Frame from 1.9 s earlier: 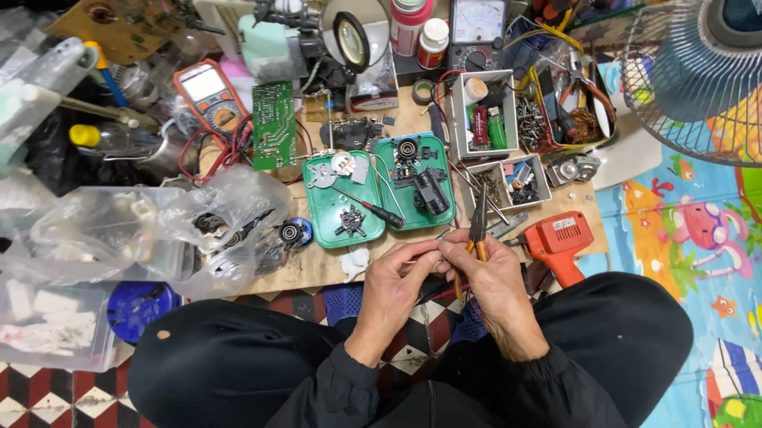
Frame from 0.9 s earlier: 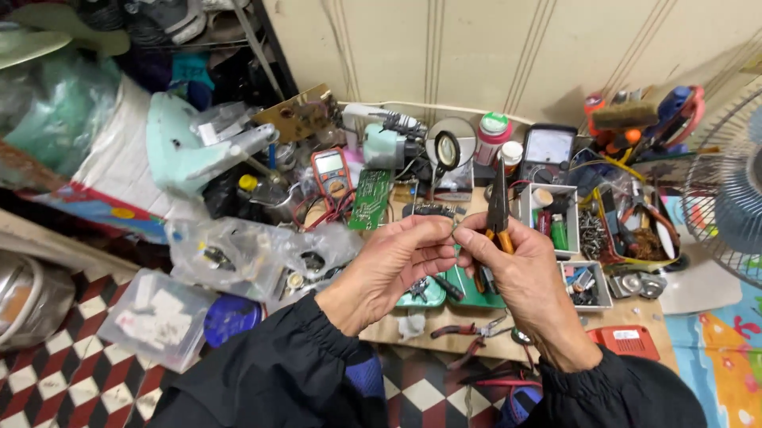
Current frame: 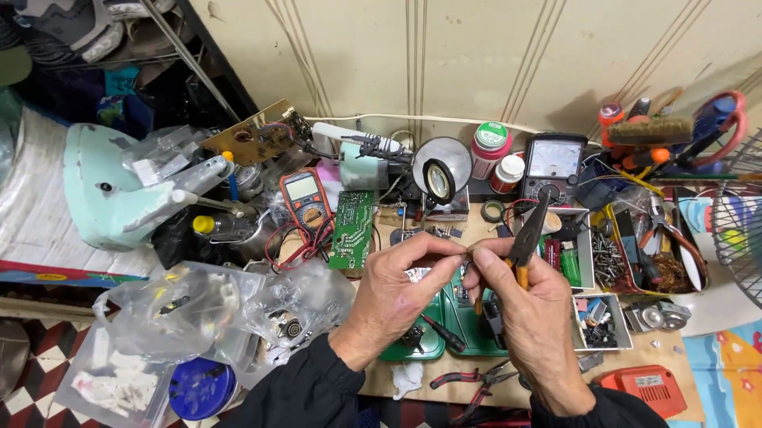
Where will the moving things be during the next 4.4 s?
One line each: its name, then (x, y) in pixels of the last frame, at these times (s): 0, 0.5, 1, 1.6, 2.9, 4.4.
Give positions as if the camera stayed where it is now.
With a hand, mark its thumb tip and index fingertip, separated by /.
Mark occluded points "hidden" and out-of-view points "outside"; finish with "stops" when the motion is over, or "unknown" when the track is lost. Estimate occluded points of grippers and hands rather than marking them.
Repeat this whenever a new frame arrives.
orange-handled needle-nose pliers: (522, 252) (517, 250) (513, 252) (512, 251) (483, 386) (534, 338)
tiny metal wire spring: (468, 252) (465, 256) (462, 258) (462, 259) (456, 254) (489, 274)
left hand: (455, 267)/(459, 255) (452, 268)/(454, 260) (449, 270)/(453, 261) (448, 271)/(454, 262) (440, 265)/(443, 253) (464, 301)/(469, 295)
right hand: (483, 258)/(473, 253) (483, 258)/(470, 253) (483, 260)/(473, 256) (484, 259)/(472, 256) (470, 406)/(466, 396) (533, 383)/(537, 332)

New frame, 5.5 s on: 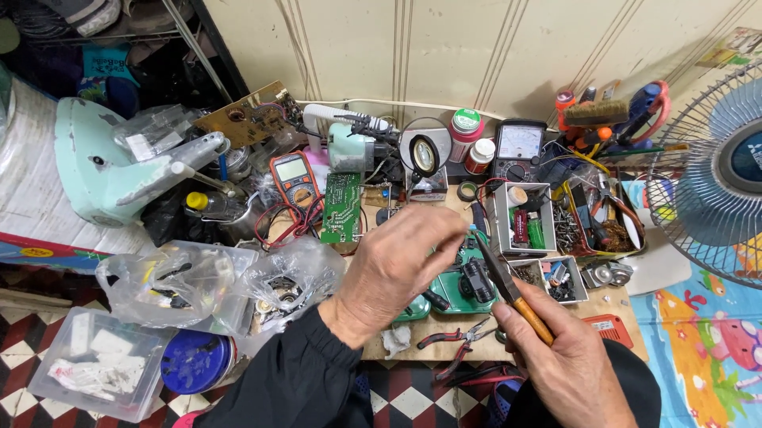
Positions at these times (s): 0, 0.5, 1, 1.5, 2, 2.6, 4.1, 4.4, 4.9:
orange-handled needle-nose pliers: (507, 288) (507, 303) (521, 315) (528, 329) (525, 333) (523, 334) (515, 320) (495, 297) (497, 221)
tiny metal wire spring: (470, 229) (484, 253) (501, 295) (516, 318) (516, 318) (514, 318) (501, 299) (468, 243) (463, 235)
left hand: (457, 244)/(463, 224) (466, 262)/(477, 253) (493, 307)/(497, 288) (498, 331)/(500, 310) (506, 320)/(511, 311) (504, 320)/(512, 314) (491, 304)/(495, 296) (456, 241)/(462, 248) (451, 230)/(457, 241)
right hand: (503, 318)/(498, 286) (492, 320)/(495, 299) (497, 314)/(510, 295) (499, 319)/(510, 314) (496, 318)/(507, 320) (491, 322)/(500, 323) (487, 314)/(497, 317) (486, 314)/(483, 313) (475, 237)/(473, 250)

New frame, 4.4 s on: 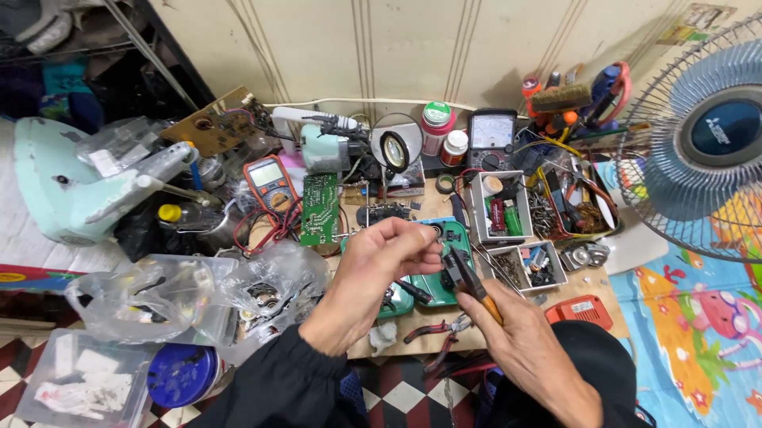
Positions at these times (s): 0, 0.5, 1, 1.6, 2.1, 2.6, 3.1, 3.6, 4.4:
orange-handled needle-nose pliers: (473, 287) (467, 210) (469, 194) (472, 193) (479, 192) (478, 194) (474, 196) (465, 200) (466, 202)
tiny metal wire spring: (438, 235) (434, 227) (436, 216) (439, 216) (442, 214) (439, 215) (437, 221) (435, 224) (432, 214)
left hand: (425, 235)/(434, 241) (421, 223)/(428, 234) (429, 226)/(432, 213) (435, 219)/(441, 219) (434, 218)/(441, 214) (431, 221)/(435, 217) (429, 217)/(432, 223) (429, 226)/(432, 235) (425, 217)/(424, 208)
right hand: (465, 304)/(462, 303) (446, 229)/(446, 242) (448, 211)/(443, 215) (459, 205)/(444, 215) (465, 205)/(449, 213) (464, 204)/(448, 214) (457, 207)/(446, 215) (449, 214)/(440, 222) (442, 215)/(437, 219)

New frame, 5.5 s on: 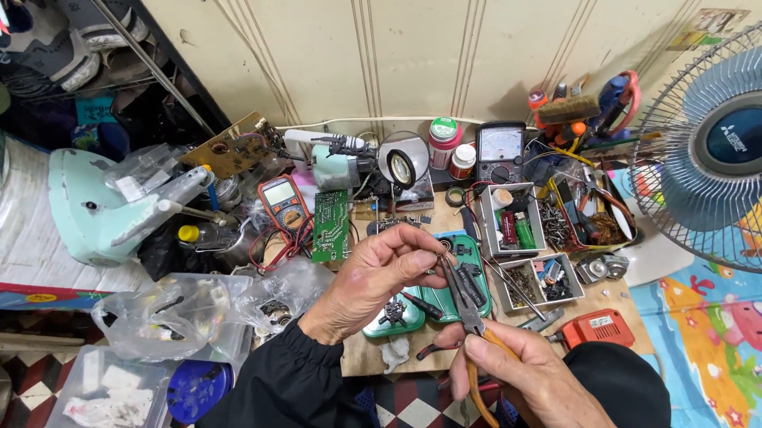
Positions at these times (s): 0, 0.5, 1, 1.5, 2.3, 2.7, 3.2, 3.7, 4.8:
orange-handled needle-nose pliers: (472, 321) (471, 320) (462, 318) (461, 332) (462, 333) (465, 332) (503, 323) (503, 327) (565, 268)
tiny metal wire spring: (442, 256) (443, 255) (445, 252) (440, 267) (440, 270) (441, 269) (465, 265) (464, 278) (438, 261)
left hand: (425, 260)/(436, 251) (425, 260)/(436, 251) (432, 249)/(454, 251) (433, 268)/(434, 272) (433, 270)/(433, 274) (436, 270)/(437, 275) (452, 282)/(463, 264) (454, 291)/(461, 281) (428, 274)/(427, 268)
right hand: (472, 339)/(438, 344) (474, 337)/(442, 347) (459, 339)/(444, 361) (457, 350)/(450, 376) (457, 350)/(455, 381) (461, 348)/(455, 378) (500, 340)/(505, 379) (502, 344)/(508, 384) (559, 280)/(539, 291)

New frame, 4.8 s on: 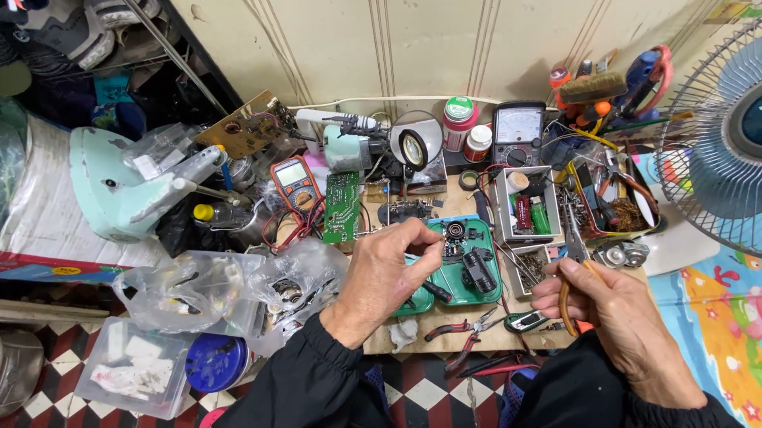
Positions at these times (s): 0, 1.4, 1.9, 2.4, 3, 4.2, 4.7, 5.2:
orange-handled needle-nose pliers: (576, 251) (479, 288) (489, 294) (489, 292) (490, 290) (497, 295) stops
tiny metal wire spring: (444, 239) (449, 238) (460, 247) (459, 247) (464, 245) (470, 249) stops
left hand: (434, 252)/(433, 246) (436, 253)/(434, 250) (448, 253)/(462, 255) (447, 248)/(456, 245) (448, 249)/(459, 245) (451, 255)/(467, 247) (456, 258)/(462, 250) (457, 262)/(462, 253)
right hand: (570, 262)/(549, 274) (476, 310)/(467, 314) (486, 316)/(481, 296) (484, 314)/(486, 281) (489, 313)/(490, 271) (484, 309)/(484, 296) (479, 310)/(483, 308) (480, 309)/(485, 281)

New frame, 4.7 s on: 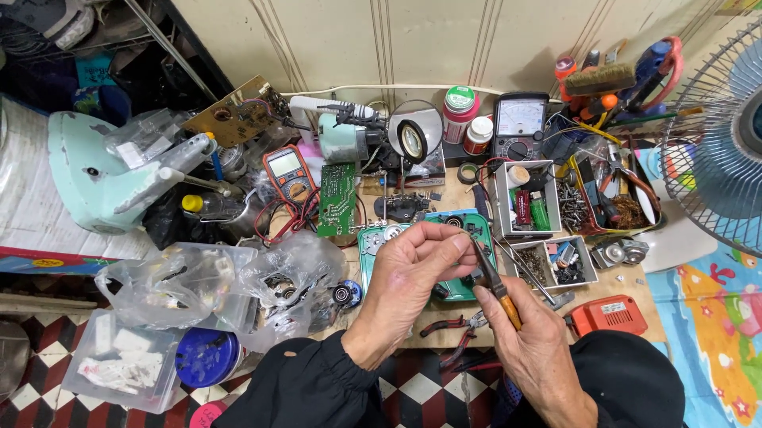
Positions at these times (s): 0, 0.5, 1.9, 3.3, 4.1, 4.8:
orange-handled needle-nose pliers: (494, 284) (495, 285) (495, 284) (532, 228) stops
tiny metal wire spring: (472, 239) (471, 241) (471, 240) (467, 216) (455, 194) (489, 209)
left hand: (460, 246)/(466, 237) (461, 250)/(465, 241) (461, 248)/(467, 242) (456, 225)/(460, 215) (444, 208)/(448, 195) (476, 222)/(478, 213)
right hand: (480, 298)/(484, 296) (482, 297)/(487, 269) (477, 297)/(484, 299) (516, 241)/(504, 255) (506, 247)/(497, 247) (510, 247)/(501, 248)

